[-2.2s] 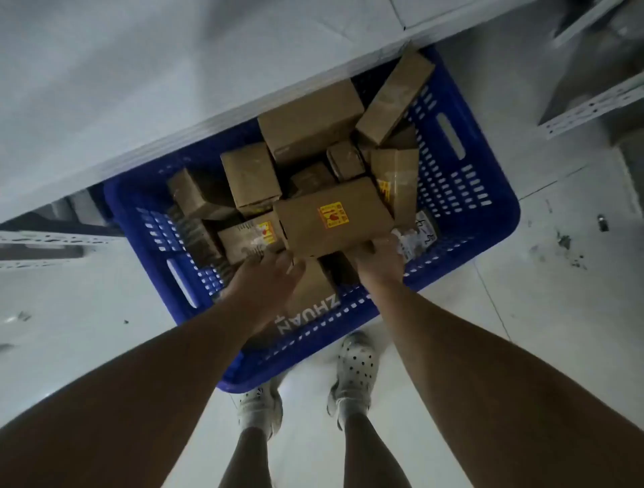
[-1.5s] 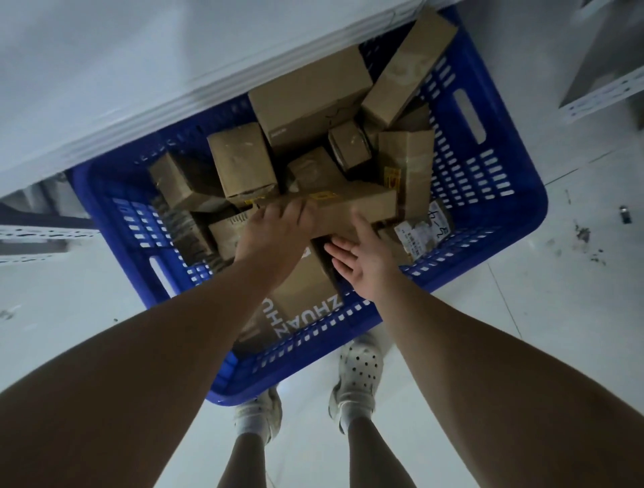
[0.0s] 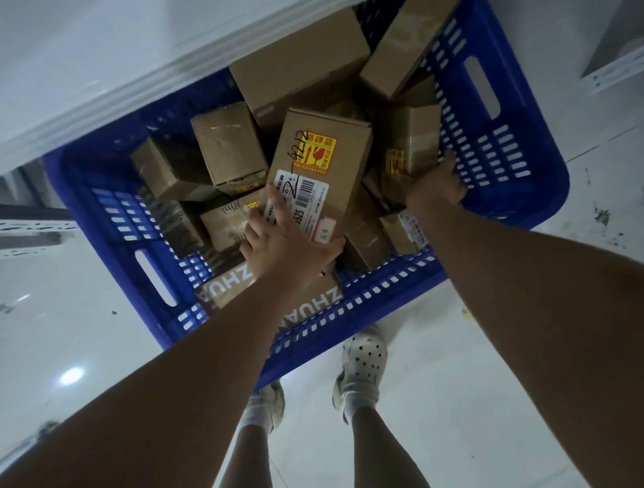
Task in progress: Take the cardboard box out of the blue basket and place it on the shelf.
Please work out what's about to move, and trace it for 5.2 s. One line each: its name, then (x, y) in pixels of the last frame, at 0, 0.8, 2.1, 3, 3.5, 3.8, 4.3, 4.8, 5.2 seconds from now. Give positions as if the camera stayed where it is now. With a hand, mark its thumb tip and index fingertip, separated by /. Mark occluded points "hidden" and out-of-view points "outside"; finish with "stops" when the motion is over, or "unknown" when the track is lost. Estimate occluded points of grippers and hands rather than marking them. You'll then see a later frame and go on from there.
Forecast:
flat cardboard box with yellow fragile sticker: (315, 176) (295, 174) hidden hidden hidden hidden hidden hidden hidden
small cardboard box marked 2-3: (411, 149) (385, 179) hidden hidden hidden hidden hidden hidden hidden
left hand: (343, 235)/(267, 180) (347, 252)/(229, 188) unknown
right hand: (398, 177)/(450, 150) (414, 178)/(389, 184) unknown

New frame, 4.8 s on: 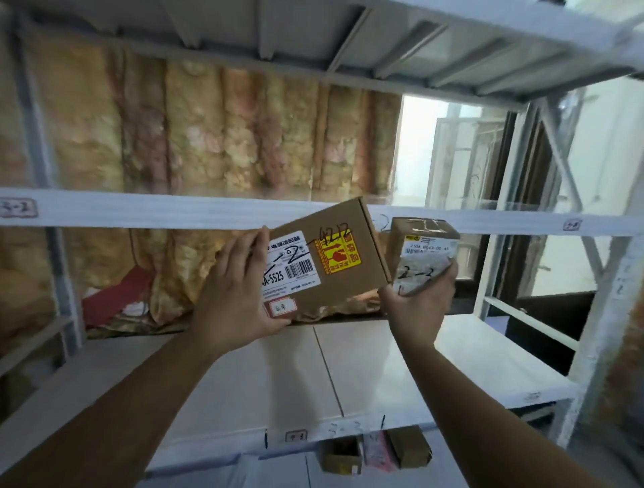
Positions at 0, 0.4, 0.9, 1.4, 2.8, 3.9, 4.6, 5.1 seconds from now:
flat cardboard box with yellow fragile sticker: (317, 260) (402, 78) outside outside outside outside outside outside
small cardboard box marked 2-3: (421, 260) (443, 158) (440, 57) outside outside outside stops
left hand: (292, 321)/(258, 232) (340, 171)/(324, 40) (320, 77)/outside outside outside outside unknown
right hand: (383, 284)/(446, 260) (427, 154)/(487, 136) (441, 52)/(516, 22) outside outside outside unknown

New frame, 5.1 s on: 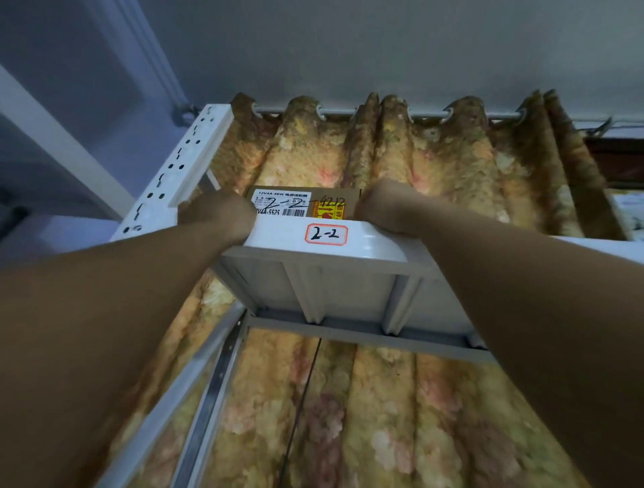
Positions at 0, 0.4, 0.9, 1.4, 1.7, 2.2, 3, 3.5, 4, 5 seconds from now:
flat cardboard box with yellow fragile sticker: (305, 204) (338, 197) (505, 196) (505, 196) hidden hidden hidden hidden hidden hidden
left hand: (237, 198)/(225, 204) (343, 244)/(337, 218) (417, 353)/(402, 262) unknown
right hand: (352, 211)/(358, 211) (367, 210)/(359, 199) (518, 377)/(461, 307) unknown

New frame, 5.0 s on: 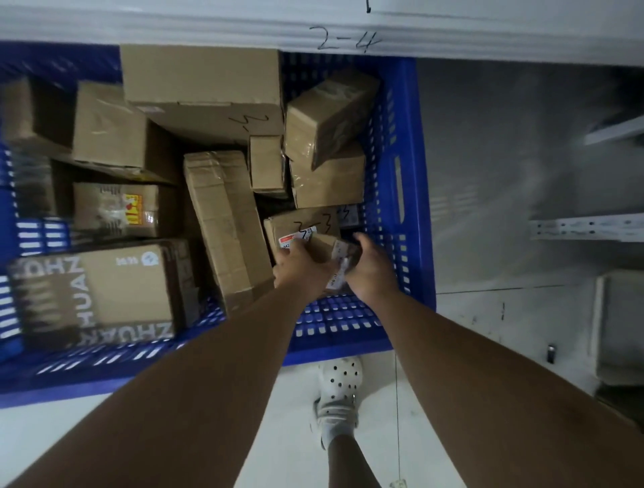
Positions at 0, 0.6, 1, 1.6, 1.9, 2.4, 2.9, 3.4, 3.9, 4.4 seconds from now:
small cardboard box with torn label marked 3-4: (332, 262) (242, 200) (217, 231) (240, 238) (232, 222) (218, 164) hidden hidden hidden hidden
small cardboard box with white label marked 2-2: (330, 117) (330, 117) (330, 117) (336, 112) (326, 145) (362, 202) hidden hidden hidden hidden
left hand: (338, 260)/(305, 241) (285, 208)/(214, 221) (264, 240)/(176, 239) (270, 249)/(195, 222) (267, 242)/(185, 196) (270, 227)/(154, 125) unknown
right hand: (341, 264)/(351, 230) (250, 264)/(295, 193) (272, 279)/(258, 214) (283, 138)/(301, 121) (310, 183)/(351, 109) (389, 193)/(410, 181) unknown

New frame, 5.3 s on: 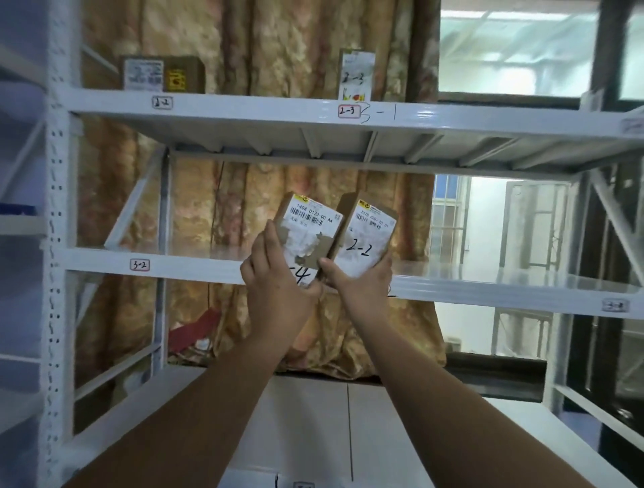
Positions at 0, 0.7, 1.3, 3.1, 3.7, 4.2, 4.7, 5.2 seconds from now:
small cardboard box with torn label marked 3-4: (305, 238) (238, 165) (205, 186) hidden hidden (185, 187) (192, 181) (234, 191)
small cardboard box with white label marked 2-2: (360, 239) (313, 145) (248, 112) hidden hidden (189, 73) (189, 73) hidden
left hand: (319, 276)/(265, 220) (265, 192)/(206, 157) (220, 201)/(174, 175) unknown
right hand: (319, 258)/(384, 244) (287, 172)/(355, 138) (230, 146)/(268, 94) unknown

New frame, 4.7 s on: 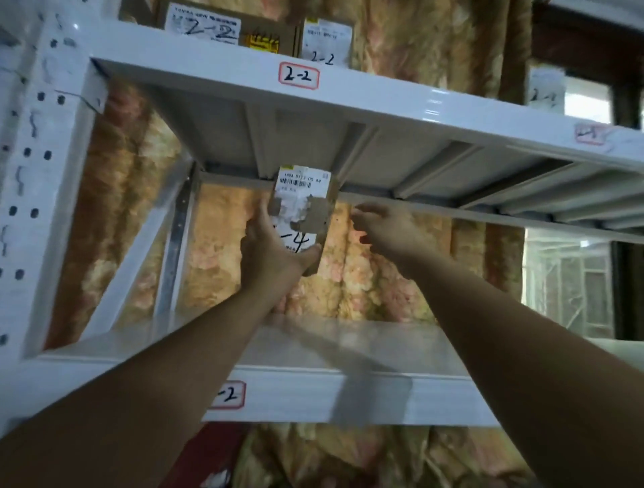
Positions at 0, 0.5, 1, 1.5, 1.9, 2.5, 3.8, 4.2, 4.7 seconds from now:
small cardboard box with torn label marked 3-4: (302, 216) (468, 254) outside outside outside outside outside outside outside
left hand: (318, 247)/(263, 196) (384, 264)/(387, 244) outside outside outside outside outside outside (643, 339)/(608, 306)
right hand: (350, 211)/(351, 211) (467, 227)/(439, 219) outside outside/(643, 420) outside outside outside outside outside/(612, 310)

